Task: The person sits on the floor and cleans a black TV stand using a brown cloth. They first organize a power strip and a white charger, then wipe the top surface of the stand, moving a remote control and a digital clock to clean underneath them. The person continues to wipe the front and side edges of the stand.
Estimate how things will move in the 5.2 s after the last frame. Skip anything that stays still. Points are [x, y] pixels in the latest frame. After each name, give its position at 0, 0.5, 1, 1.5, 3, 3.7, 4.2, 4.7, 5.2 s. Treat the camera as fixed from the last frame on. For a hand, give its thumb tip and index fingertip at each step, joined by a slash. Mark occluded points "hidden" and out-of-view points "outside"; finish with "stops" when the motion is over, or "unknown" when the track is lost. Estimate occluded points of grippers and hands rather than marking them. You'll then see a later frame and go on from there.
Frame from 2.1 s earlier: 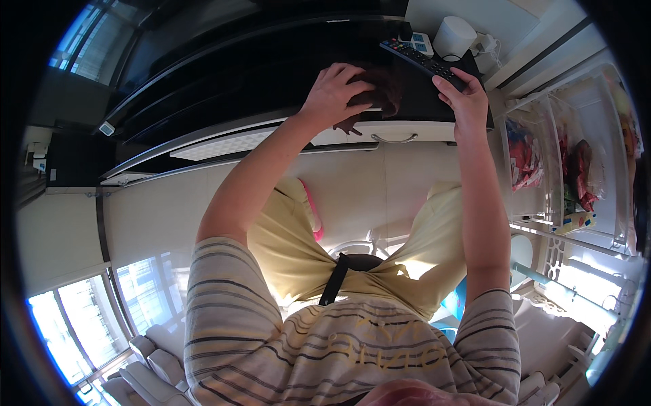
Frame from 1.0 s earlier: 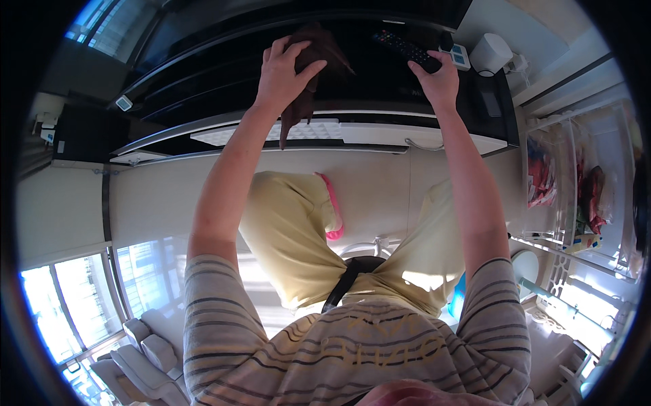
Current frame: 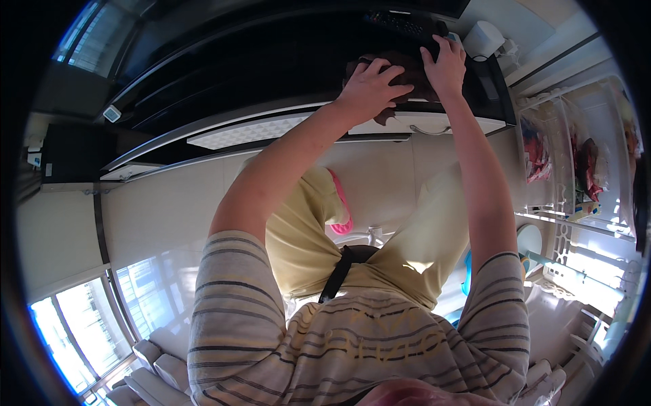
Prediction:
brown cloth: [389, 79] [244, 101] [398, 126] [278, 127] [247, 128] [383, 145] [354, 140] [276, 145] [219, 158]
left hand: [394, 103]/[408, 88] [237, 115]/[249, 94] [385, 128]/[400, 122] [283, 105]/[278, 97] [245, 127]/[242, 111] [340, 161]/[340, 146] [287, 150]/[291, 151] [255, 149]/[264, 150] [212, 164]/[213, 162]
right hand: [421, 49]/[434, 35] [432, 84]/[437, 74] [422, 148]/[423, 143] [402, 125]/[403, 121] [354, 149]/[354, 139] [395, 140]/[396, 134] [351, 130]/[376, 130] [258, 150]/[289, 138] [215, 160]/[228, 149]

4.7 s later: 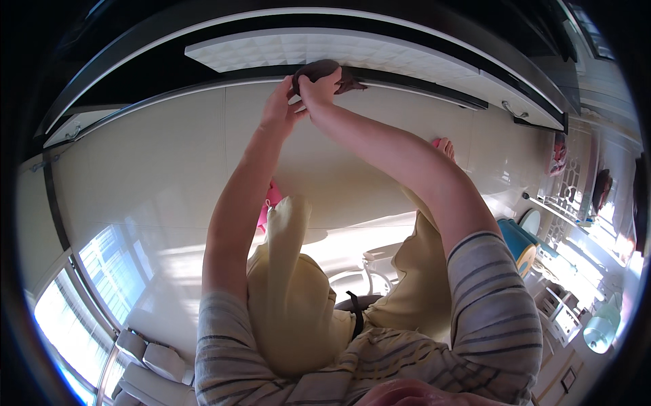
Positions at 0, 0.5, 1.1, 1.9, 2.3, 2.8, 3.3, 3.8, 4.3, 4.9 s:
brown cloth: [323, 76] [220, 88] [451, 85] [218, 75] [209, 73] [359, 51] [460, 72] [458, 77] [507, 10] outside
left hand: [289, 77]/[299, 81] [209, 97]/[210, 94] [368, 134]/[367, 107] [217, 109]/[208, 96] [209, 106]/[208, 95] [263, 98]/[261, 76] [352, 89]/[348, 53] [327, 93]/[327, 61] outside outside
right hand: [297, 78]/[341, 70] [216, 91]/[234, 74] [460, 78]/[463, 81] [201, 96]/[221, 73] [204, 91]/[220, 80] [343, 59]/[376, 49] [452, 73]/[473, 67] [461, 81]/[471, 75] [486, 15]/[510, 5] outside

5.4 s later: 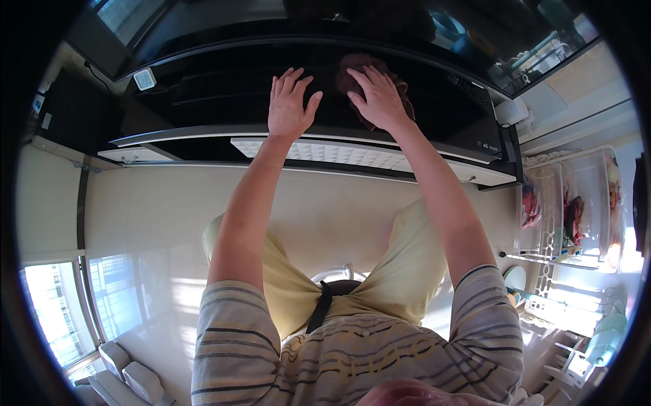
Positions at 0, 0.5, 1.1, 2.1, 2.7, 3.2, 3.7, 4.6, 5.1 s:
brown cloth: [370, 85] [369, 72] [332, 67] [372, 62] [351, 75] [405, 73] [313, 97] [293, 80] [277, 78]
left hand: [320, 92]/[311, 75] [293, 84]/[288, 73] [277, 89]/[269, 78] [280, 90]/[274, 79] [271, 89]/[269, 80] [275, 89]/[271, 79] [265, 87]/[264, 74] [221, 80]/[225, 70] [229, 78]/[228, 69]
right hand: [349, 94]/[352, 69] [348, 70]/[363, 42] [312, 76]/[322, 47] [342, 54]/[366, 34] [342, 89]/[351, 63] [386, 63]/[406, 50] [306, 118]/[305, 93] [309, 64]/[321, 46] [261, 97]/[276, 72]

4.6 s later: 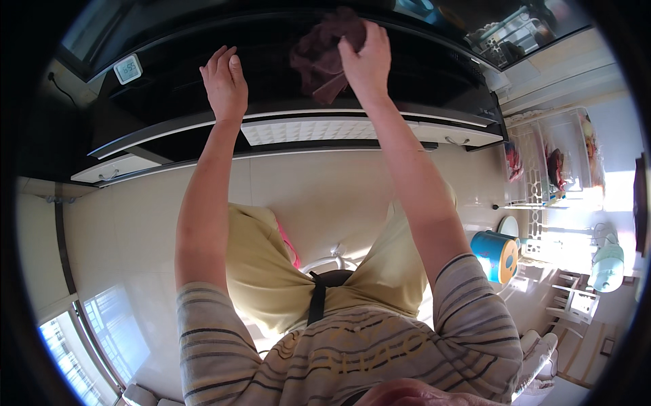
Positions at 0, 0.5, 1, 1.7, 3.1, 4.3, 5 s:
brown cloth: [325, 55] [295, 56] [334, 51] [278, 43] [227, 36] [229, 58] [223, 86]
left hand: [236, 57]/[236, 48] [242, 56]/[239, 46] [245, 57]/[235, 46] [204, 69]/[197, 61] [203, 74]/[203, 66] [190, 74]/[184, 63] [169, 74]/[172, 62]
right hand: [343, 39]/[357, 23] [276, 76]/[294, 49] [314, 64]/[332, 42] [262, 53]/[277, 24] [215, 48]/[226, 21] [242, 76]/[229, 56] [217, 114]/[213, 92]

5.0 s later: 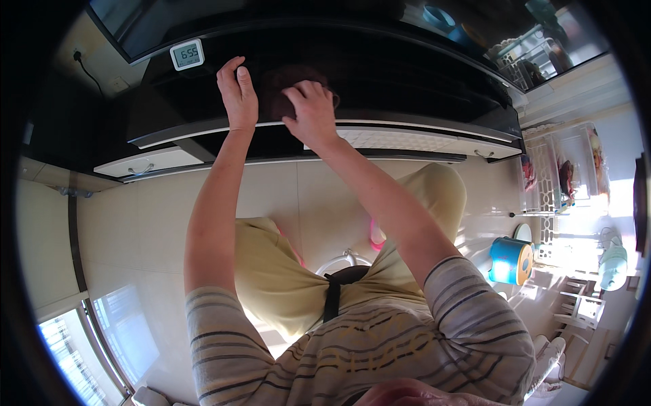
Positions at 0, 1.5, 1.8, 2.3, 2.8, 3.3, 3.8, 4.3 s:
brown cloth: [295, 89] [322, 61] [429, 70] [444, 73] [447, 91] [320, 76] [296, 49] [285, 49]
left hand: [242, 68]/[241, 57] [263, 70]/[258, 59] [333, 78]/[331, 59] [324, 77]/[322, 63] [324, 74]/[320, 65] [283, 54]/[282, 46] [251, 62]/[249, 58] [246, 65]/[249, 59]
right hand: [285, 117]/[285, 94] [327, 87]/[320, 67] [417, 73]/[424, 58] [437, 79]/[443, 70] [432, 100]/[440, 89] [302, 103]/[301, 82] [277, 58]/[282, 43] [270, 61]/[274, 44]

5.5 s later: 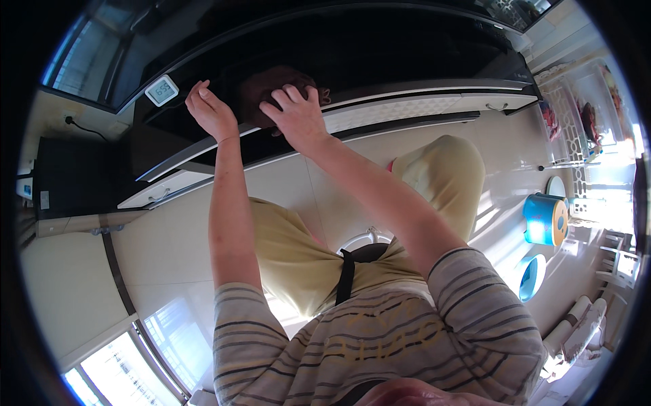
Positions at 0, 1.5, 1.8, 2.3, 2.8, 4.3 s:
brown cloth: [277, 95] [272, 60] [253, 67] [242, 56] [221, 103] [174, 126]
left hand: [202, 88]/[207, 81] [242, 81]/[234, 65] [264, 71]/[251, 54] [244, 58]/[229, 50] [220, 119]/[211, 102] [186, 138]/[174, 123]
right hand: [280, 118]/[268, 108] [258, 86]/[257, 61] [263, 47]/[261, 38] [277, 67]/[280, 58] [282, 64]/[284, 54] [190, 82]/[195, 79]

